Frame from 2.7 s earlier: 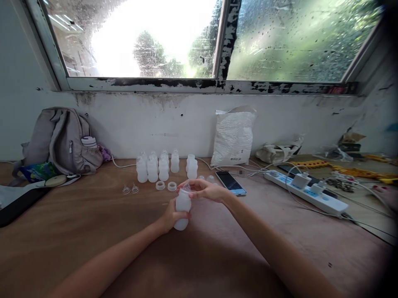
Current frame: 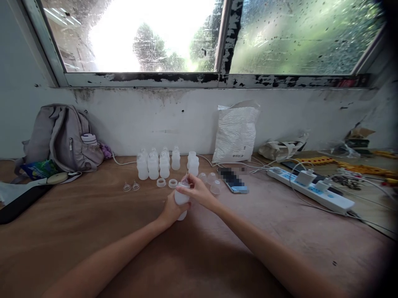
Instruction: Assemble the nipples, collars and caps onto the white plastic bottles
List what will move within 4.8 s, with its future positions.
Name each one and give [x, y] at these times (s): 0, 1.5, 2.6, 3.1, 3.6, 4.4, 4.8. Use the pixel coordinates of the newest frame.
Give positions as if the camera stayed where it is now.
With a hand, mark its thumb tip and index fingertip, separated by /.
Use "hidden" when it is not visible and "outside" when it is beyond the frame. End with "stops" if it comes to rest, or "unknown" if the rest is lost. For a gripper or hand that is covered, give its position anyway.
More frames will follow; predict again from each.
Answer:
white plastic bottle: [182, 204] [184, 210] [183, 210] [184, 207] [177, 193] [179, 197] [180, 197]
clear bottle cap: [203, 178] [203, 178] [203, 178] [203, 178] [198, 174] [190, 168] [183, 177]
left hand: [190, 203]/[187, 191] [192, 212]/[192, 206] [191, 213]/[190, 211] [194, 212]/[190, 200] [186, 197]/[181, 187] [189, 199]/[184, 189] [188, 201]/[185, 189]
right hand: [180, 188]/[182, 183] [183, 191]/[177, 183] [179, 194]/[179, 189] [180, 191]/[181, 186] [190, 177]/[189, 173] [197, 166]/[196, 158] [183, 181]/[180, 170]

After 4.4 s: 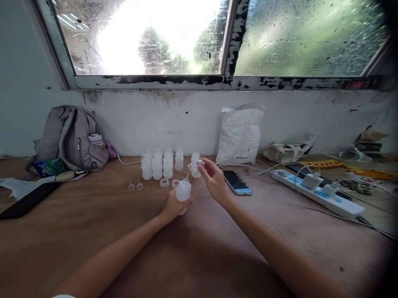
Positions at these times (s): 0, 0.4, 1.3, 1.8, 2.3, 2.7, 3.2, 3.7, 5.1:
white plastic bottle: [183, 197] [183, 197] [184, 205] [186, 203] [186, 201] [179, 201] [172, 212] [177, 235] [173, 175]
collar with fitted nipple: [185, 185] [186, 183] [186, 185] [188, 189] [194, 190] [192, 194] [188, 210] [194, 226] [176, 161]
clear bottle cap: [195, 168] [187, 177] [187, 180] [189, 186] [198, 186] [196, 192] [192, 209] [199, 227] [178, 156]
left hand: [192, 199]/[188, 189] [191, 201]/[189, 189] [192, 202]/[184, 179] [196, 207]/[190, 186] [193, 205]/[191, 194] [179, 188]/[178, 183] [167, 186]/[169, 189] [171, 211]/[174, 227] [172, 194]/[169, 184]
right hand: [201, 167]/[200, 159] [187, 181]/[184, 170] [183, 194]/[188, 172] [184, 191]/[187, 180] [198, 183]/[199, 181] [196, 184]/[197, 190] [190, 197]/[188, 205] [199, 217]/[197, 223] [175, 168]/[179, 155]

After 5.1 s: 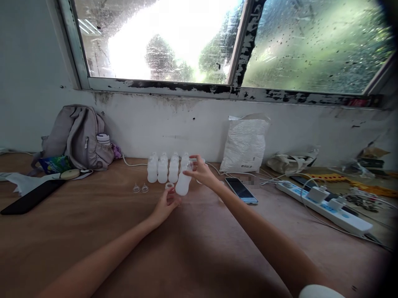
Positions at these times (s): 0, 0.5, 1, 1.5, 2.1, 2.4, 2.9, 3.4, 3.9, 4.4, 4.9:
white plastic bottle: [184, 180] [185, 172] stops
clear silicone nipple: [145, 189] [145, 189] [145, 189] [145, 189] [165, 186] [172, 200] [173, 203] [175, 202] stops
white collar ring: [182, 189] [182, 189] [182, 189] [182, 189] [183, 196] [185, 187] [175, 202] [177, 203] [174, 199] stops
left hand: [180, 199]/[176, 188] [171, 192]/[173, 192] [172, 194]/[174, 193] [166, 190]/[169, 187] [167, 186]/[167, 186] [175, 201]/[175, 199] [171, 209]/[174, 189] [175, 204]/[176, 200] stops
right hand: [184, 173]/[188, 160] [182, 175]/[188, 159] [183, 178]/[187, 169] [185, 194]/[184, 186] [180, 202]/[182, 191] [183, 192]/[184, 183] [173, 208]/[172, 196] [179, 194]/[177, 196] [178, 200]/[175, 194] [180, 206]/[175, 197] [181, 203]/[178, 196]

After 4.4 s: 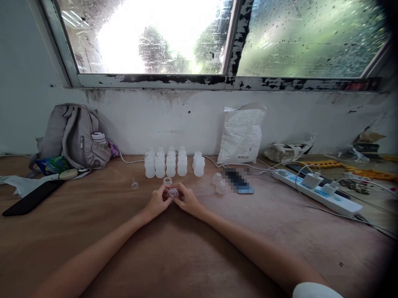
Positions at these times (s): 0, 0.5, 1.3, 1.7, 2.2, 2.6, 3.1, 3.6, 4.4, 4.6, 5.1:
right hand: [177, 198]/[171, 190] [178, 196]/[175, 189] [176, 192]/[173, 188] stops

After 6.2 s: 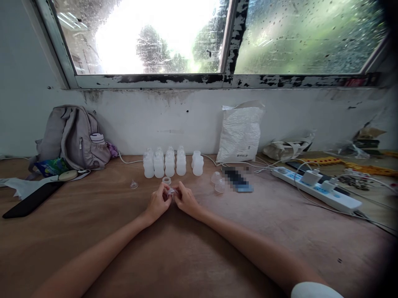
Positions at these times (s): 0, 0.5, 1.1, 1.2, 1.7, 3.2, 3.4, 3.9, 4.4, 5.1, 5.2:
clear silicone nipple: [171, 192] [171, 193] [169, 194] [168, 194] [173, 188] [172, 196] [170, 194] [167, 184] [184, 181] [186, 180] [193, 180]
white collar ring: [171, 192] [171, 193] [169, 194] [168, 194] [173, 189] [173, 198] [171, 196] [168, 186] [184, 182] [186, 182] [192, 182]
white plastic bottle: [197, 158] [197, 158] [197, 158] [197, 158] [197, 158] [194, 156] [202, 135] [185, 192] [185, 194] [186, 195] [190, 193]
left hand: [171, 195]/[171, 191] [170, 194]/[170, 190] [167, 195]/[170, 189] [167, 195]/[170, 189] [175, 195]/[172, 179] [176, 198]/[174, 194] [175, 196]/[173, 193] [165, 184]/[166, 181] [185, 182]/[186, 178] [193, 193]/[188, 180] [196, 201]/[194, 188]
right hand: [176, 195]/[173, 191] [175, 196]/[172, 194] [174, 203]/[167, 192] [173, 203]/[167, 192] [181, 195]/[172, 187] [193, 140]/[195, 138] [195, 134]/[200, 130] [181, 188]/[182, 179] [179, 202]/[178, 191] [189, 186]/[184, 170] [187, 185]/[185, 177]

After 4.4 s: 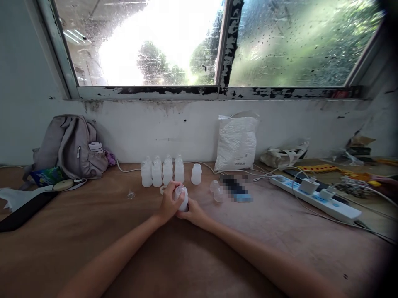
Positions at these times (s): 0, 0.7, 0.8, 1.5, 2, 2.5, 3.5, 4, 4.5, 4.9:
clear silicone nipple: [182, 190] [183, 189] [190, 190] [191, 187] [182, 179] [194, 189] [196, 191] [196, 195] [184, 184] [193, 179]
white collar ring: [182, 192] [183, 192] [190, 192] [191, 189] [181, 184] [193, 193] [195, 193] [195, 197] [184, 188] [192, 184]
white plastic bottle: [183, 204] [183, 205] [188, 204] [188, 209] [179, 195] [189, 216] [190, 207] [188, 207] [187, 204] [188, 200]
clear bottle cap: [215, 186] [215, 186] [215, 186] [215, 186] [215, 186] [215, 186] [215, 186] [215, 186] [214, 187] [211, 169]
left hand: [183, 191]/[184, 187] [190, 203]/[186, 189] [194, 212]/[192, 197] [193, 216]/[194, 212] [184, 203]/[181, 197] [191, 221]/[197, 217] [195, 216]/[196, 206] [193, 214]/[191, 198] [192, 203]/[192, 200] [190, 199]/[191, 198]
right hand: [176, 212]/[176, 201] [186, 196]/[182, 180] [184, 195]/[182, 186] [185, 186]/[184, 188] [190, 183]/[186, 177] [186, 195]/[180, 188] [185, 195]/[188, 191] [184, 194]/[186, 193] [213, 182]/[214, 178] [213, 163]/[212, 166]

